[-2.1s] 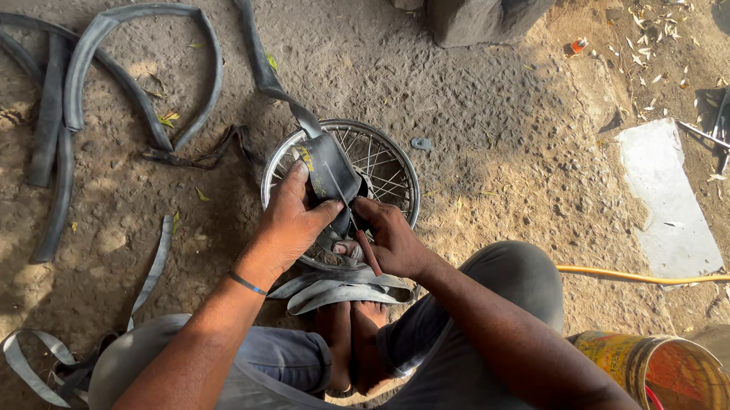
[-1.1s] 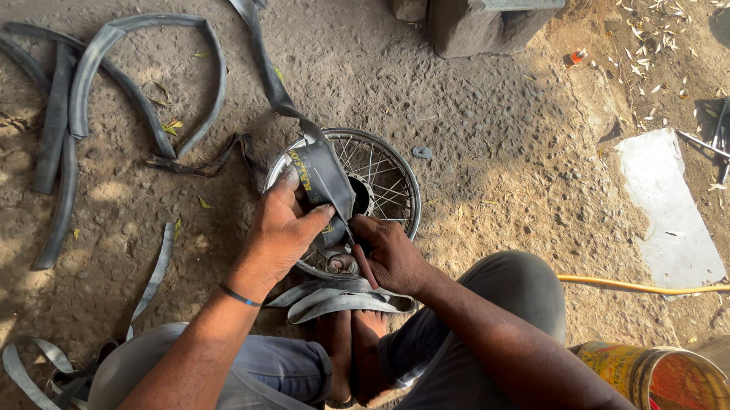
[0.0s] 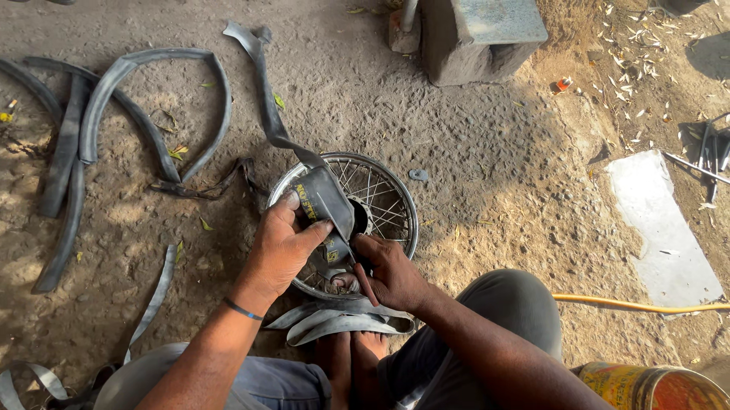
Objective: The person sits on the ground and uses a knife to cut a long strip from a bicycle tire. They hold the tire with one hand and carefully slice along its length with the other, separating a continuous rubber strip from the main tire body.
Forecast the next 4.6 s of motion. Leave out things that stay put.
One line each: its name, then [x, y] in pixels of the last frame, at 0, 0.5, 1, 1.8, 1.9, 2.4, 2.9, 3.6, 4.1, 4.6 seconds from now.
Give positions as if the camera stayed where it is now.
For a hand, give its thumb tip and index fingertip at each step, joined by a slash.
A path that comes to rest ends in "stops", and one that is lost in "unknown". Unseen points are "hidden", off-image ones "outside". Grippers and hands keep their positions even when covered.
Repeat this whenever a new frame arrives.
gray rubber inner tube: [325, 202] [329, 201] [323, 196] [337, 193] [336, 200] [332, 196] [333, 198] [330, 200] [328, 202] [335, 202]
right hand: [346, 267]/[356, 254] [347, 265]/[352, 253] [340, 266]/[354, 253] [334, 273]/[344, 246] [335, 271]/[343, 251] [337, 273]/[345, 252] stops

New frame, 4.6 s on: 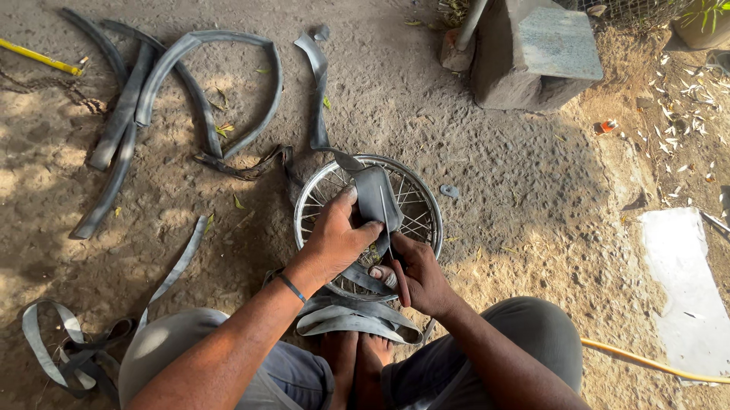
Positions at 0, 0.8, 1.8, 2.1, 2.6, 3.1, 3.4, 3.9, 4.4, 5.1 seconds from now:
gray rubber inner tube: [376, 199] [371, 197] [381, 213] [384, 214] [378, 217] [384, 187] [379, 186] [376, 188] [389, 193] [386, 185]
red-handled scissors: [394, 257] [390, 259] [398, 261] [396, 256] [389, 264] [397, 249] [393, 245] [392, 251] [405, 247] [405, 244]
left hand: [379, 226]/[376, 205] [377, 218]/[374, 196] [382, 234]/[382, 214] [382, 238]/[382, 215] [377, 230]/[378, 204] [383, 216]/[383, 187] [381, 218]/[381, 184] [378, 214]/[380, 182] [390, 220]/[391, 192] [389, 210]/[387, 192]
right hand: [369, 274]/[381, 255] [369, 268]/[376, 256] [378, 269]/[380, 239] [386, 254]/[381, 233] [387, 253]/[388, 244] [374, 264]/[387, 245] [372, 261]/[386, 242] [370, 267]/[381, 249] [384, 256]/[388, 241] [388, 248]/[387, 238]

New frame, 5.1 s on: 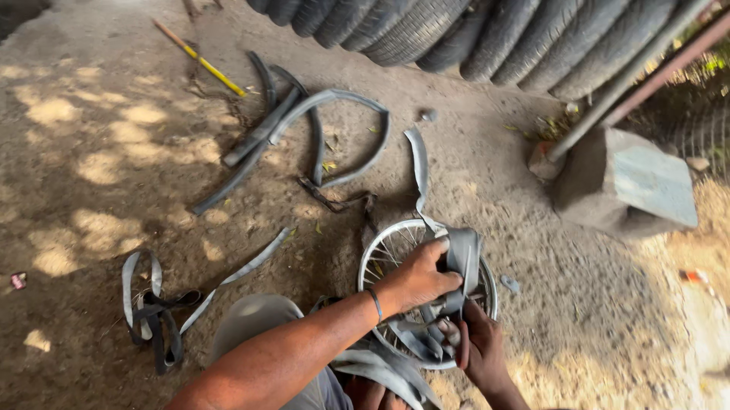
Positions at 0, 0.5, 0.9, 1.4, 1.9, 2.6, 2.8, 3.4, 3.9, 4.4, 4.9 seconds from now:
red-handled scissors: [462, 318] [458, 313] [450, 318] stops
right hand: [446, 316]/[445, 306] [434, 318]/[448, 309] [428, 322]/[436, 309] [431, 320]/[440, 303] [432, 321]/[443, 310] [425, 326]/[443, 321] [428, 325]/[441, 316] [439, 317]/[441, 308] [431, 319]/[453, 315] [432, 319]/[445, 312] [428, 322]/[447, 320]

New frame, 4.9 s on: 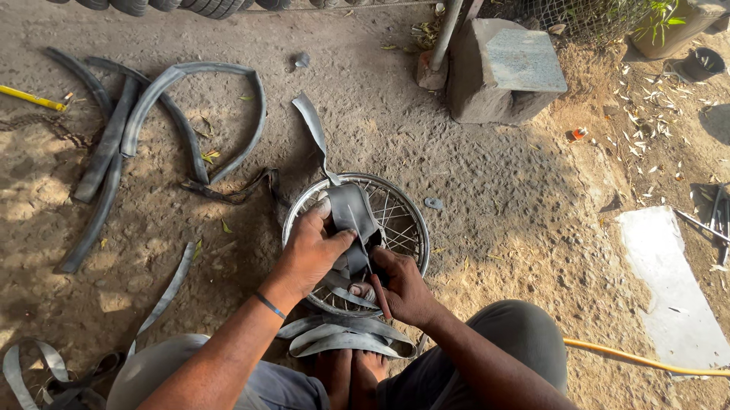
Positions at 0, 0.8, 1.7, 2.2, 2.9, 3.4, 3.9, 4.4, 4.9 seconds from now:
left hand: [353, 233]/[353, 213] [361, 242]/[353, 210] [352, 251]/[351, 226] [344, 240]/[347, 221] [347, 249]/[345, 223] [349, 246]/[349, 232] [365, 234]/[364, 206] [356, 245]/[345, 205] [351, 232]/[356, 204]
right hand: [350, 286]/[370, 274] [352, 287]/[368, 269] [359, 284]/[365, 266] [365, 286]/[364, 269] [369, 286]/[363, 266] [354, 292]/[366, 279] [356, 277]/[370, 261] [350, 278]/[368, 267] [354, 282]/[367, 270]

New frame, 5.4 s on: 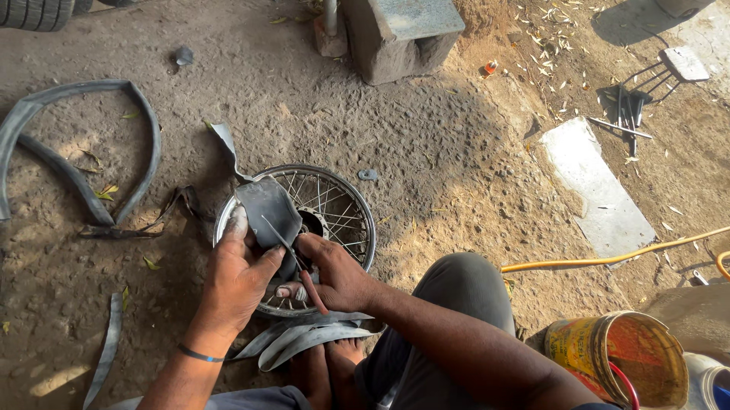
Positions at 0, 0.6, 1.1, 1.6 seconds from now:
left hand: [279, 249]/[269, 207] [271, 242]/[270, 218] [279, 244]/[251, 196] [282, 249]/[257, 204]

